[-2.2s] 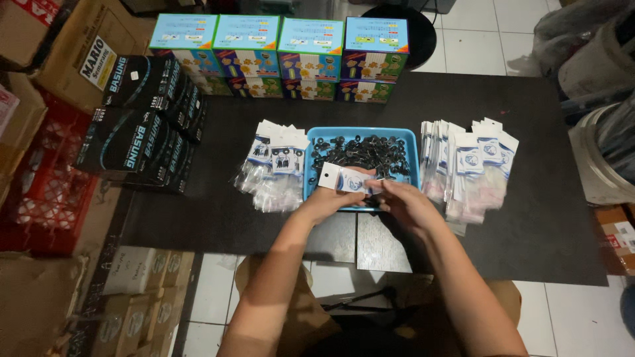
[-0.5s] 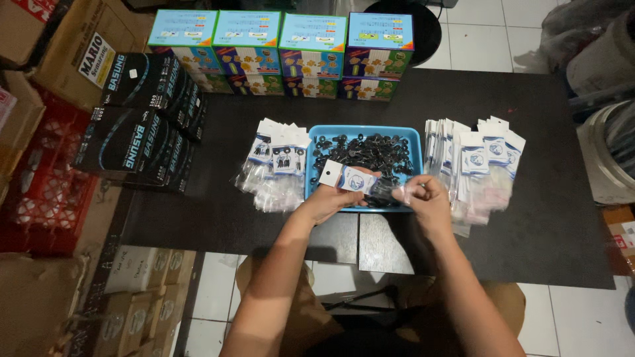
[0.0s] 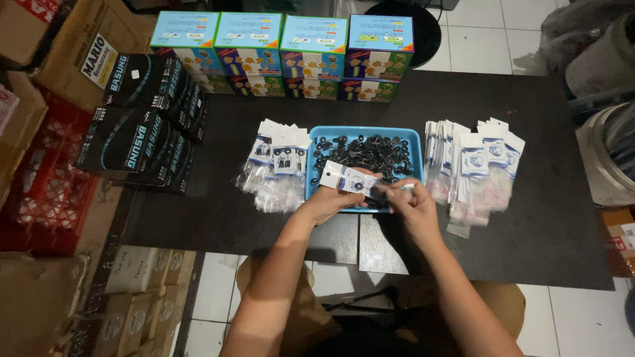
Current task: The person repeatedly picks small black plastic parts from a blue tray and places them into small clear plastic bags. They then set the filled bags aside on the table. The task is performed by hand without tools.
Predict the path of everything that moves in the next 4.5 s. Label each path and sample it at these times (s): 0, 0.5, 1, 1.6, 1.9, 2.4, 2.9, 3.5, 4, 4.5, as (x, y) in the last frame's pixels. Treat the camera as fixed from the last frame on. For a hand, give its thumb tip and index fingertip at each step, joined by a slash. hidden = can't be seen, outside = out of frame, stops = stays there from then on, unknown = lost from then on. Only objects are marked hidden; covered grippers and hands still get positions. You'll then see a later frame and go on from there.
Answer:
clear plastic bag with white and blue header card: (361, 184) (360, 184) (361, 185) (361, 187) (362, 185) (361, 185) (349, 173) (347, 171) (354, 177) (353, 174)
small black plastic ring part: (365, 187) (360, 186) (357, 184) (354, 185) (355, 184) (355, 181) (338, 169) (337, 168) (343, 173) (342, 170)
left hand: (369, 199)/(372, 185) (368, 201)/(371, 177) (368, 203)/(373, 178) (368, 206)/(373, 183) (369, 207)/(372, 183) (369, 205)/(375, 182) (353, 186)/(356, 178) (349, 183)/(350, 169) (360, 190)/(359, 187) (354, 192)/(354, 179)
right hand: (386, 196)/(394, 188) (396, 221)/(399, 217) (394, 221)/(394, 219) (387, 222)/(380, 214) (386, 219)/(363, 199) (394, 224)/(368, 206) (427, 201)/(418, 193) (388, 197)/(391, 188) (406, 186)/(404, 181) (396, 186)/(395, 178)

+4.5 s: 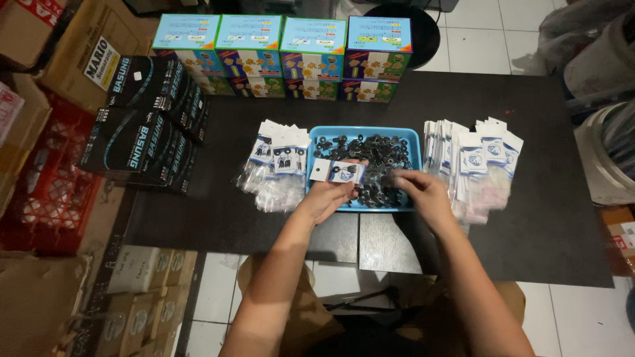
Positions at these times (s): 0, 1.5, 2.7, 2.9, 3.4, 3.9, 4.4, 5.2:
small black plastic ring part: (343, 170) (352, 176) (354, 177) (354, 178) hidden hidden hidden hidden
small black plastic ring part: (391, 178) (365, 187) (358, 185) (356, 185) hidden hidden hidden hidden
left hand: (355, 191)/(355, 178) (369, 199)/(370, 177) (368, 203)/(371, 175) (369, 201)/(372, 179) (364, 192)/(371, 188) (351, 174)/(370, 171) (353, 177)/(370, 175) (362, 185)/(366, 186)
right hand: (397, 185)/(395, 177) (384, 198)/(387, 187) (382, 217)/(373, 195) (377, 215)/(367, 195) (370, 214)/(362, 192) (372, 213)/(366, 190) (373, 217)/(367, 192) (383, 211)/(375, 196)

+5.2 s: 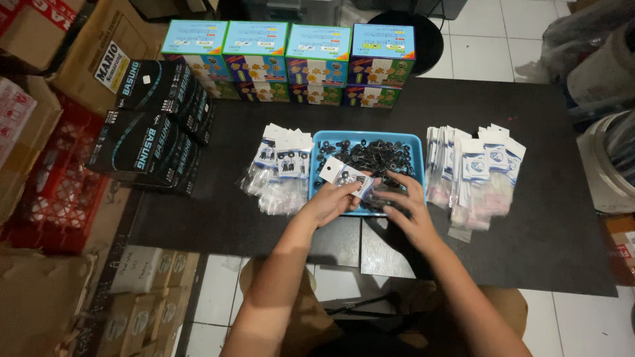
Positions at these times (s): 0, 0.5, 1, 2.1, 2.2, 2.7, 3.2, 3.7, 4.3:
clear plastic bag with white and blue header card: (358, 183) (354, 173) (290, 180) (287, 176) stops
clear plastic bag with white and blue header card: (476, 181) (476, 181) (476, 181) (471, 183) (473, 181) (475, 178) (387, 195) (371, 191) (371, 191)
left hand: (364, 188)/(368, 189) (357, 178)/(348, 174) (288, 178)/(274, 152) (372, 212)/(381, 191) (380, 219)/(392, 197) (388, 234)/(397, 216) (383, 203)/(387, 207) (367, 201)/(369, 204) (366, 200)/(367, 200)
right hand: (385, 213)/(377, 199) (392, 205)/(394, 208) (466, 201)/(468, 196) (469, 192)/(468, 191) (469, 191)/(472, 192) (475, 188)/(478, 187) (392, 218)/(390, 213) (392, 208)/(399, 206) (391, 209)/(397, 208)

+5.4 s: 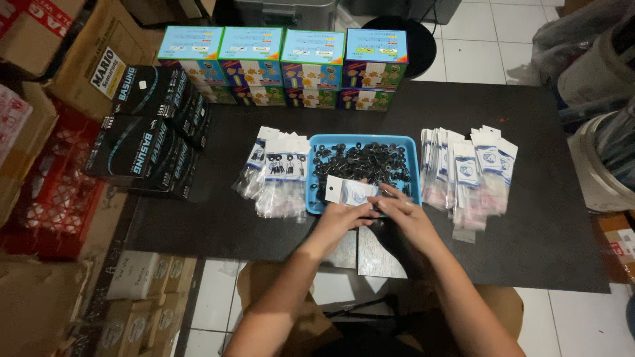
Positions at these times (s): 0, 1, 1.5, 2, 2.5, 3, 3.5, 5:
clear plastic bag with white and blue header card: (365, 195) (362, 193) (359, 187) (348, 169) (352, 173) (359, 183) (364, 188) (365, 192)
small black plastic ring part: hidden hidden hidden hidden (393, 185) (399, 193) (393, 198) (366, 194)
left hand: (371, 211)/(373, 210) (367, 210)/(364, 185) (363, 205)/(361, 183) (341, 180)/(344, 166) (347, 184)/(348, 168) (361, 198)/(359, 175) (368, 208)/(368, 180) (369, 213)/(370, 182)
right hand: (379, 210)/(372, 206) (380, 211)/(370, 199) (389, 211)/(375, 189) (396, 201)/(396, 193) (391, 196)/(395, 193) (405, 197)/(406, 192) (402, 201)/(400, 195) (399, 225)/(386, 204)

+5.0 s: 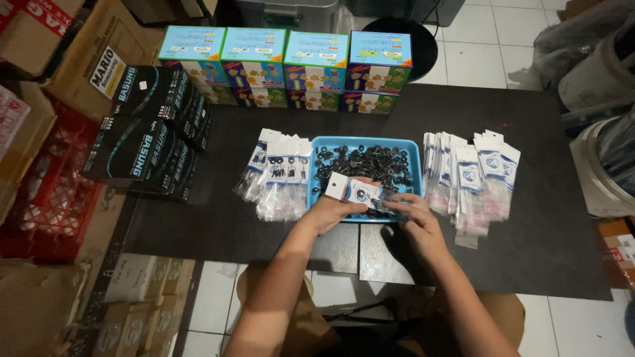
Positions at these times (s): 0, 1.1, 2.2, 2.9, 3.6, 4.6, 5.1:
small black plastic ring part: (368, 197) (360, 199) (350, 186) (351, 188) (356, 196) stops
small black plastic ring part: hidden hidden (399, 191) (417, 204) (382, 195) (370, 191) (365, 191)
left hand: (371, 216)/(373, 185) (371, 213)/(373, 185) (358, 204)/(360, 184) (361, 201)/(362, 180) (370, 209)/(374, 187) (371, 212)/(374, 184) (371, 217)/(374, 187)
right hand: (401, 229)/(388, 208) (397, 233)/(381, 201) (394, 200)/(403, 203) (420, 211)/(418, 207) (395, 207)/(399, 204) (389, 207)/(391, 200) (398, 229)/(380, 200)

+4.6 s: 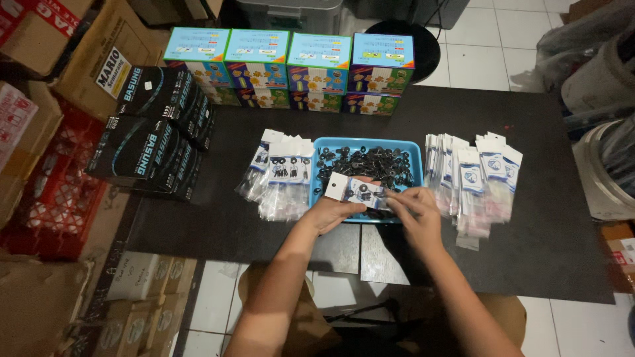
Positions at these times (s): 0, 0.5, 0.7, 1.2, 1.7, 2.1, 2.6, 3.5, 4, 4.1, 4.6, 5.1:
clear plastic bag with white and blue header card: (366, 194) (366, 195) (366, 195) (366, 194) (366, 194) (366, 195) (367, 195) (373, 190) (361, 190) (358, 187) (284, 163) (280, 179)
left hand: (371, 211)/(374, 184) (371, 216)/(374, 187) (372, 215)/(375, 185) (372, 212)/(373, 186) (373, 215)/(375, 184) (370, 216)/(374, 186) (370, 216)/(374, 185) (373, 198)/(364, 185) (365, 194)/(355, 188) (359, 190)/(346, 189) (297, 169)/(274, 147) (283, 180)/(281, 168)
right hand: (390, 207)/(392, 200) (398, 228)/(380, 199) (397, 229)/(377, 200) (403, 228)/(386, 199) (403, 229)/(384, 204) (396, 231)/(372, 209) (395, 230)/(374, 206) (397, 228)/(378, 199) (401, 232)/(384, 202) (401, 232)/(387, 204) (422, 230)/(414, 210) (449, 224)/(441, 206)

